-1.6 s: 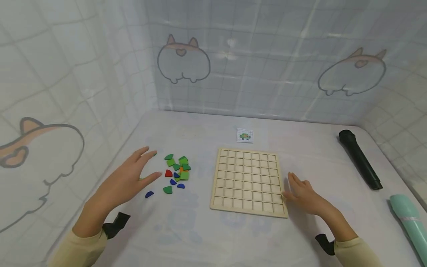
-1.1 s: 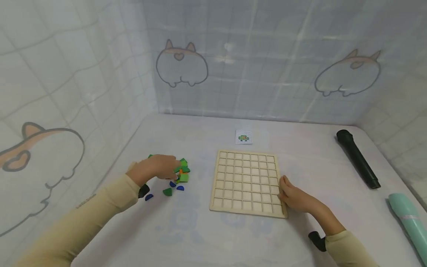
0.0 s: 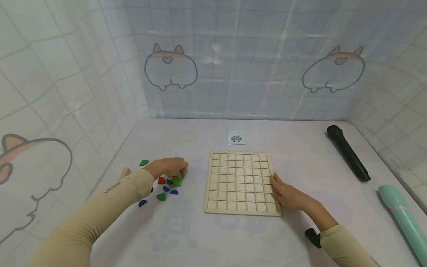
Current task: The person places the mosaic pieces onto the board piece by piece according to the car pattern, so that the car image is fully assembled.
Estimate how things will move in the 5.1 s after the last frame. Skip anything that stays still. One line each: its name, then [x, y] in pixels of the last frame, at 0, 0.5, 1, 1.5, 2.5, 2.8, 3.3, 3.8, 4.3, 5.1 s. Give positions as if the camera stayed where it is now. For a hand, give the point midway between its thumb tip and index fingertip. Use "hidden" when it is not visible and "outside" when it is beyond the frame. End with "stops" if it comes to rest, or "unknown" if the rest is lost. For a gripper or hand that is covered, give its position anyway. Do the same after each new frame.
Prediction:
dark green quarter-circle tile: [187, 171] [192, 170] [197, 168] [221, 166] [231, 173] stops
left hand: [175, 178] [174, 179] [194, 169] [218, 165] [227, 171] [227, 172] [215, 171] [172, 171] [169, 172] [170, 175]

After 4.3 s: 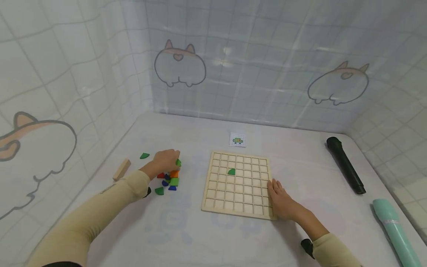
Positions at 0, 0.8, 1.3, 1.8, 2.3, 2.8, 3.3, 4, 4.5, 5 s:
light green square tile: [179, 163] [180, 163] [182, 163] [203, 164] [232, 170] [241, 173] [242, 173] [240, 175] stops
left hand: [170, 167] [171, 170] [174, 167] [195, 168] [224, 175] [233, 176] [235, 177] [234, 177] [232, 178] [202, 155]

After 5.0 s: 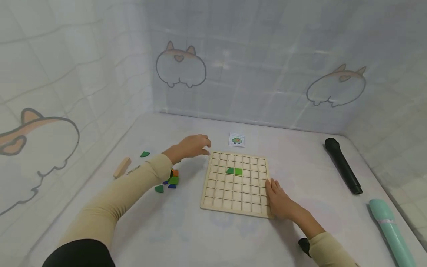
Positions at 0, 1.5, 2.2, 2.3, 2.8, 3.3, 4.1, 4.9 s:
dark green quarter-circle tile: hidden [177, 158] [203, 155] [212, 157] [244, 168] [247, 173] stops
left hand: [203, 154] [170, 159] [199, 156] [208, 157] [240, 166] [242, 171] [244, 173] [182, 153]

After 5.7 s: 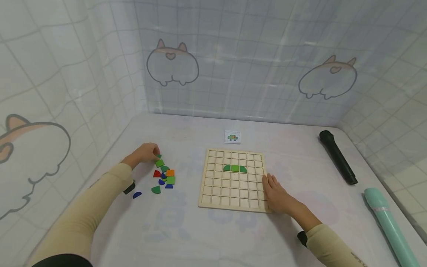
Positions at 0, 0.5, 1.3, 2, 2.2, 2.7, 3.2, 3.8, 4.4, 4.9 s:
dark green quarter-circle tile: [159, 156] [160, 155] [203, 156] [217, 171] stops
light green square tile: [170, 180] [170, 180] [170, 180] [170, 180] [170, 180] [170, 180] [170, 180] [171, 178] [169, 179] [186, 166]
left hand: [151, 158] [153, 154] [197, 155] [212, 171] [212, 171] [211, 172] [194, 163] [166, 177] [163, 180] [180, 164]

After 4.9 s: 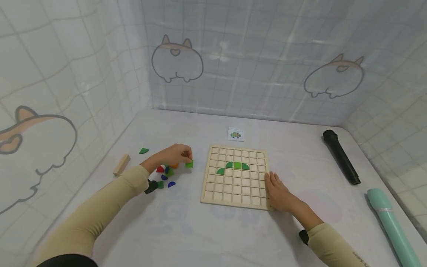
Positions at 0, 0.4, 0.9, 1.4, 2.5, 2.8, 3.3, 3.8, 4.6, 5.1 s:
light green square tile: [189, 164] [218, 165] [230, 171] stops
orange square tile: [174, 165] [174, 165] [174, 165] [174, 165] [174, 165] [174, 165] [175, 164] [185, 158] [238, 170] [239, 173]
left hand: [184, 163] [213, 162] [226, 169] [224, 170] [199, 155] [167, 153] [168, 166] [178, 156] [233, 168] [233, 172]

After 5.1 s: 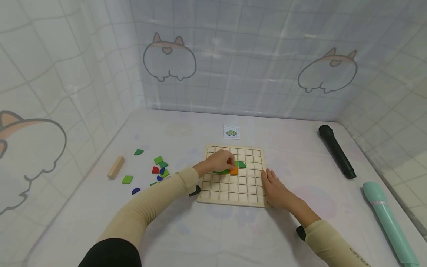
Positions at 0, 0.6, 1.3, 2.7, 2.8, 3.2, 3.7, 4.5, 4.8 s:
red quarter-circle tile: [155, 170] [155, 170] [155, 170] [154, 170] [154, 165] [181, 149] [228, 162] [241, 173] [242, 173]
left hand: [229, 170] [228, 170] [178, 154] [145, 169] [146, 165] [174, 148] [224, 160] [238, 171] [238, 172]

